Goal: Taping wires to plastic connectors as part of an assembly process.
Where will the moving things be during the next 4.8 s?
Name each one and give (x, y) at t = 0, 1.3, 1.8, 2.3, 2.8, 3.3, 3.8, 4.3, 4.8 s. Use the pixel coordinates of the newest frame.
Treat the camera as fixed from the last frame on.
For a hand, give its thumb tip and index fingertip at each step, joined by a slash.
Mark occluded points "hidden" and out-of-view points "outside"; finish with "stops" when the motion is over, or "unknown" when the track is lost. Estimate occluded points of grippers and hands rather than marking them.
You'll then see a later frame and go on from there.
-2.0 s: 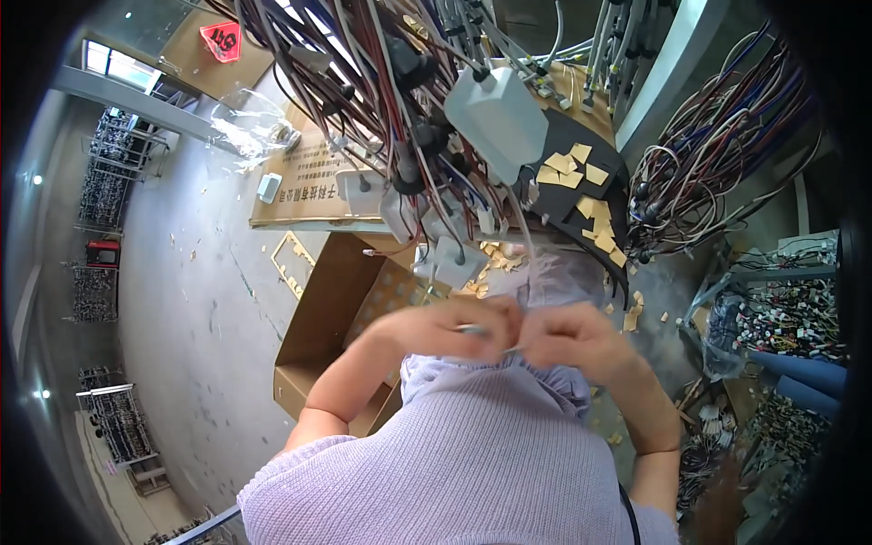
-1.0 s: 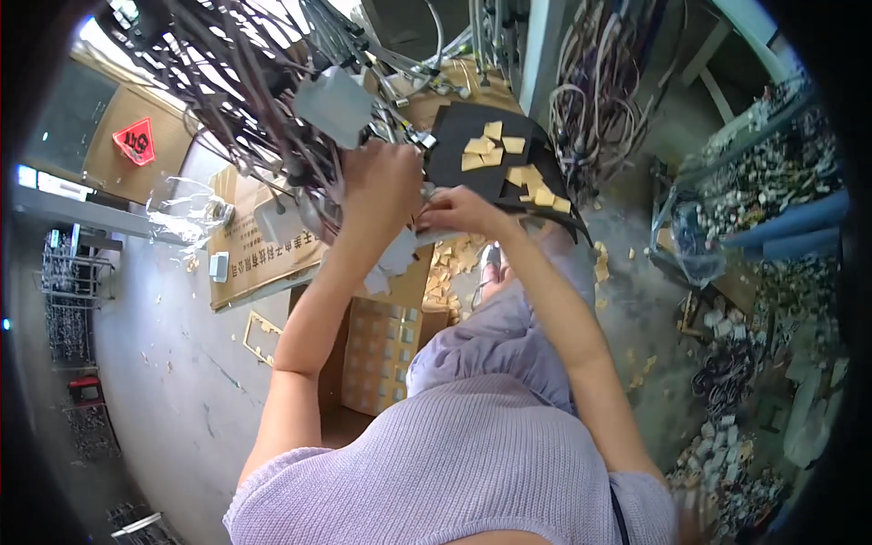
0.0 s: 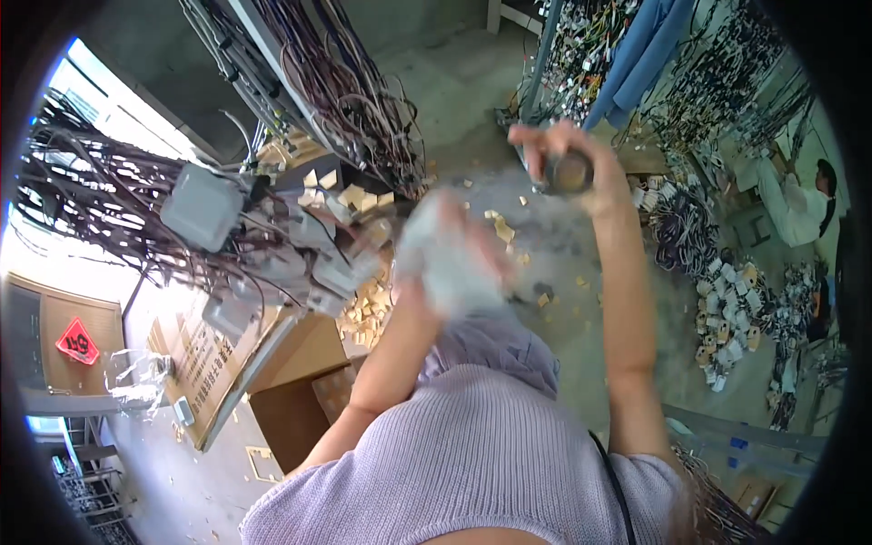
roll of dark gray tape: (567, 170) (437, 218) (431, 212) (429, 230) (358, 226) (362, 232) (310, 209) (369, 179) (346, 175)
white plastic connector with wires: (447, 262) (410, 243) (404, 239) (399, 232) (417, 254) (409, 228) (417, 198) (425, 169) hidden
left hand: (403, 274)/(443, 239) (435, 248)/(415, 198) (428, 247)/(378, 186) (421, 240)/(380, 185) (426, 258)/(438, 213) (439, 245)/(422, 208) (361, 206)/(371, 197) (437, 182)/(437, 158) (378, 187)/(385, 182)
right hand: (558, 146)/(559, 168) (455, 240)/(408, 218) (430, 249)/(411, 194) (453, 260)/(389, 211) (411, 189)/(404, 175) (451, 234)/(415, 219) (388, 231)/(381, 213) (458, 208)/(431, 166) (396, 212)/(384, 178)

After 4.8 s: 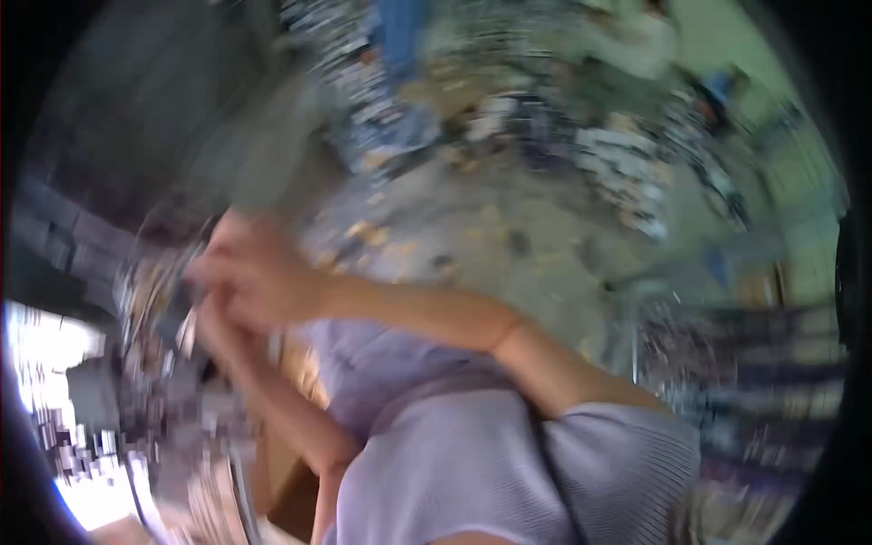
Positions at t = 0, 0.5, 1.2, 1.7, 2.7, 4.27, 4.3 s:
roll of dark gray tape: (186, 290) (174, 295) (190, 349) (236, 336) (270, 260) (254, 460) (253, 455)
white plastic connector with wires: hidden hidden (255, 356) (281, 376) (277, 296) (300, 493) (297, 490)
left hand: (221, 280)/(228, 270) (213, 260)/(223, 253) (232, 380)/(271, 315) (256, 392)/(316, 350) (294, 295)/(257, 289) (287, 504)/(305, 457) (284, 502)/(301, 454)
right hand: (235, 299)/(204, 277) (234, 292)/(207, 274) (193, 287)/(171, 328) (268, 320)/(249, 339) (282, 281)/(263, 276) (269, 443)/(268, 468) (267, 441)/(267, 463)

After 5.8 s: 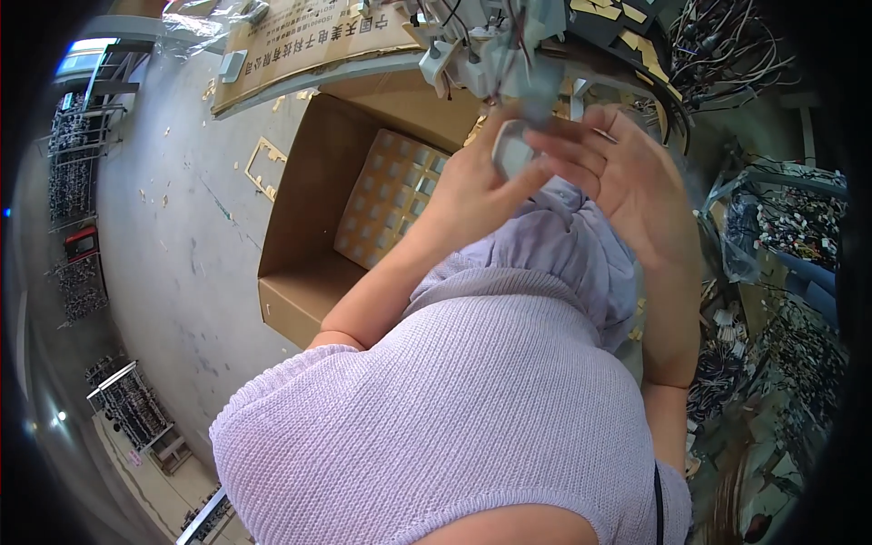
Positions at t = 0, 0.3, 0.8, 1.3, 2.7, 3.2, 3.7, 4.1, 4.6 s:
roll of dark gray tape: (534, 95) (528, 106) (523, 117) (544, 141) (506, 138) (486, 165) (592, 253) (709, 193) (684, 176)
white plastic connector with wires: (514, 150) (526, 185) (512, 217) (511, 219) (520, 210) (473, 215) (449, 241) (611, 54) hidden
bundle of wire harnesses with white connectors: (490, 20) (490, 20) (490, 20) (490, 20) (490, 20) (490, 20) (490, 20) (490, 20) outside
left hand: (552, 173)/(527, 118) (544, 165)/(552, 139) (489, 117)/(572, 163) (507, 126)/(575, 185) (531, 159)/(560, 175) (499, 185)/(515, 189) (465, 229)/(487, 237) (388, 20)/(400, 8) (438, 2)/outside
right hand: (596, 135)/(579, 111) (537, 145)/(559, 105) (545, 134)/(509, 76) (563, 161)/(551, 123) (544, 150)/(537, 123) (507, 197)/(527, 182) (615, 250)/(613, 242) (756, 172)/(727, 183) (741, 148)/(691, 164)

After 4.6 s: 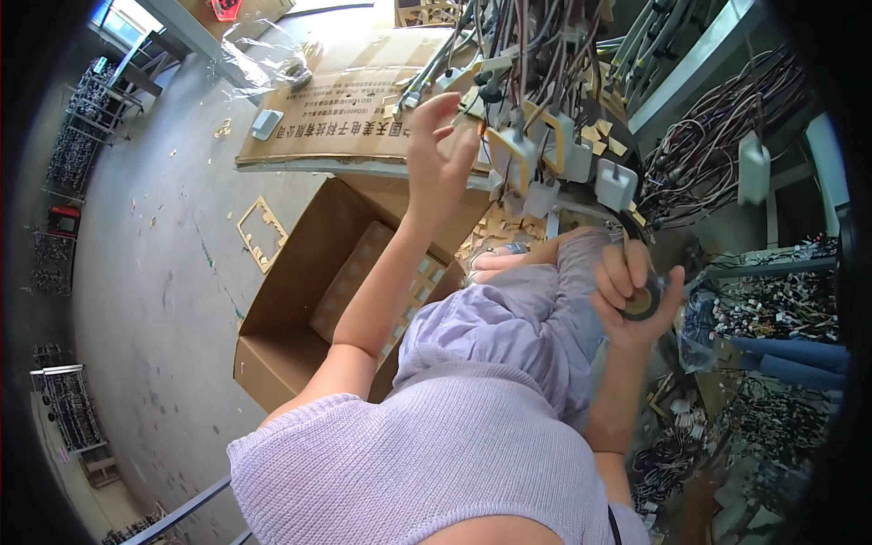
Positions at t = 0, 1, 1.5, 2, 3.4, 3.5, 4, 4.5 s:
roll of dark gray tape: (638, 296) (559, 239) (537, 296) (562, 307) (607, 291) (610, 292) (600, 282) (650, 277)
white plastic connector with wires: hidden (447, 194) (506, 229) (531, 243) (553, 279) (556, 281) (556, 245) (604, 245)
bundle of wire harnesses with white connectors: (538, 61) (524, 163) stops
left hand: (471, 133)/(457, 102) (445, 189)/(464, 171) (500, 204)/(529, 204) (522, 203)/(558, 222) (551, 310)/(577, 244) (550, 315)/(582, 250) (556, 273)/(570, 214) (601, 273)/(627, 219)
right hand: (686, 270)/(645, 286) (582, 207)/(531, 185) (512, 283)/(517, 279) (535, 304)/(542, 301) (579, 325)/(601, 263) (584, 326)/(600, 266) (587, 315)/(603, 217) (635, 309)/(638, 243)

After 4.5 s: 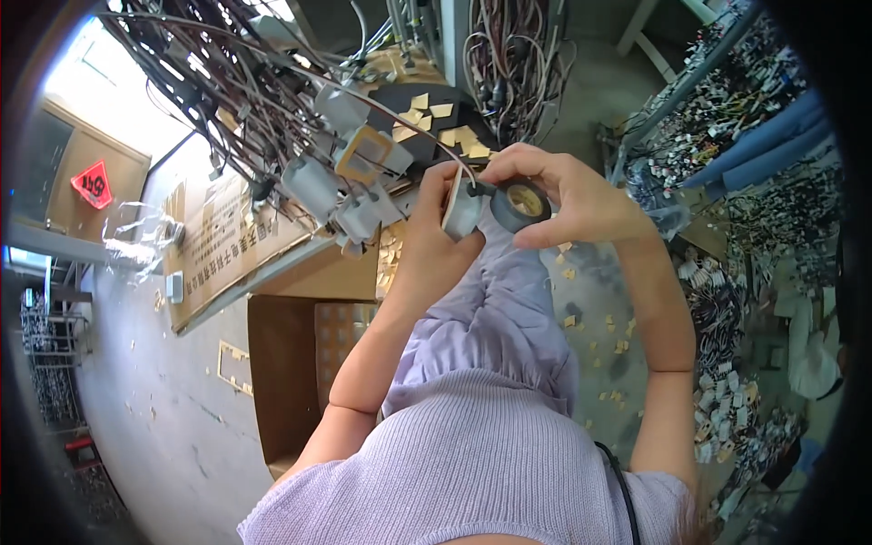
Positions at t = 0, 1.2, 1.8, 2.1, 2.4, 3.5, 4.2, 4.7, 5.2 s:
roll of dark gray tape: (520, 206) (467, 163) (494, 225) (486, 201) (518, 185) (495, 207) (474, 206) (430, 204) (441, 241)
white plastic connector with wires: (462, 208) (481, 188) (523, 316) (517, 295) (504, 248) (491, 289) (485, 264) (459, 244) (435, 255)
left hand: (479, 233)/(466, 170) (502, 206)/(495, 151) (467, 352)/(586, 349) (473, 334)/(571, 315) (520, 295)/(540, 249) (442, 300)/(545, 310) (480, 290)/(524, 255) (484, 258)/(462, 225) (463, 253)/(448, 227)
right hand: (525, 245)/(487, 184) (580, 155)/(511, 138) (556, 265)/(481, 241) (527, 229)/(520, 245) (544, 211)/(522, 217) (526, 246)/(468, 228) (508, 229)/(462, 156) (477, 226)/(466, 191) (477, 257)/(453, 209)

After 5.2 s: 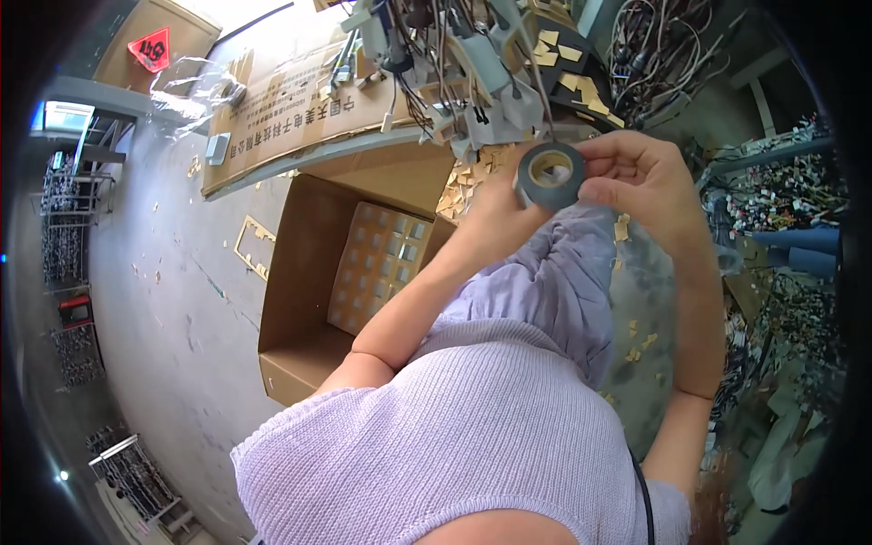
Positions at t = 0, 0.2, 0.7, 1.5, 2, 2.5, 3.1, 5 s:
roll of dark gray tape: (552, 174) (547, 199) (539, 178) hidden hidden hidden hidden (546, 117)
white plastic connector with wires: (529, 188) (559, 253) (537, 254) (533, 318) hidden hidden hidden hidden
bundle of wire harnesses with white connectors: (443, 41) (443, 41) (443, 41) (443, 41) (443, 41) outside outside outside
left hand: (560, 198)/(551, 165) (576, 221)/(591, 222) (557, 236)/(586, 255) (522, 336)/(568, 268) (283, 159)/(252, 141) outside (232, 57)/(229, 43) (511, 176)/(493, 91)
right hand: (587, 207)/(571, 148) (549, 220)/(519, 120) (495, 200)/(518, 178) (579, 324)/(588, 321) (490, 125)/(482, 122) (469, 127)/(451, 112) outside (540, 145)/(542, 67)

